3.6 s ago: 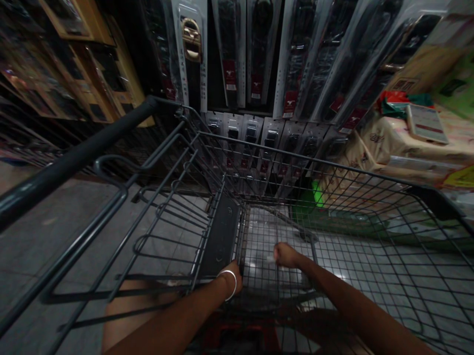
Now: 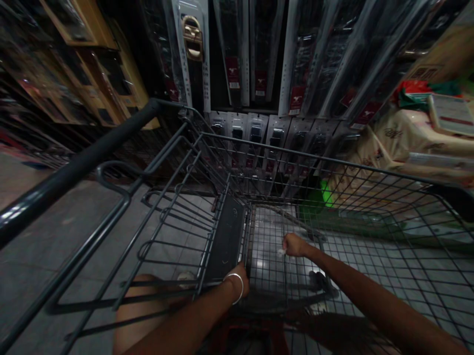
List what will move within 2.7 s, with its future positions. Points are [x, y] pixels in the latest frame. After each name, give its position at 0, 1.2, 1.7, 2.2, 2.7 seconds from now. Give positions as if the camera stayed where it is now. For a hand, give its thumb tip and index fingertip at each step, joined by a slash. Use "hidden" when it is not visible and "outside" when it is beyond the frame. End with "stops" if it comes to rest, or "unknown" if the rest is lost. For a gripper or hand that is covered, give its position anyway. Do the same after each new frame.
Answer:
small white wipe: [281, 250] [277, 243] [281, 251] [287, 259] [298, 254]
right hand: [287, 249]/[284, 248] [284, 247]/[279, 247] [283, 274]/[277, 273] [295, 265]/[288, 264] [305, 259]/[298, 257]

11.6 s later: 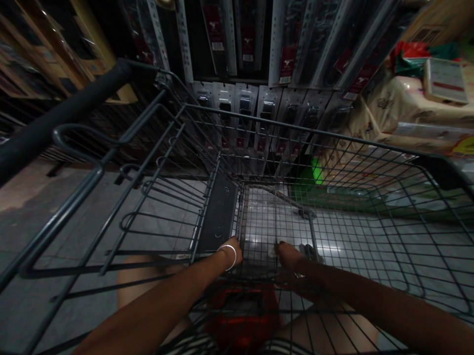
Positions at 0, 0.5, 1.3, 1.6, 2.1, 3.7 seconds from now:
small white wipe: [270, 234] [271, 237] [278, 226] [282, 223] [289, 218] [272, 221]

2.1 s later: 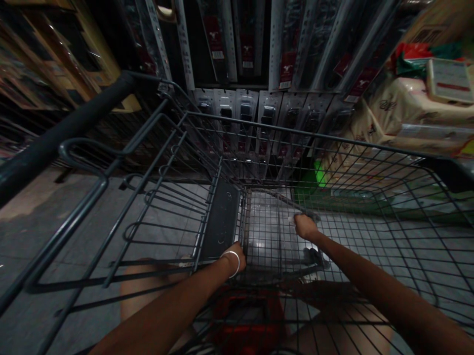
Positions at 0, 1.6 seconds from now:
small white wipe: [293, 222] [276, 225]
right hand: [302, 224]/[297, 224] [282, 232]/[274, 230]

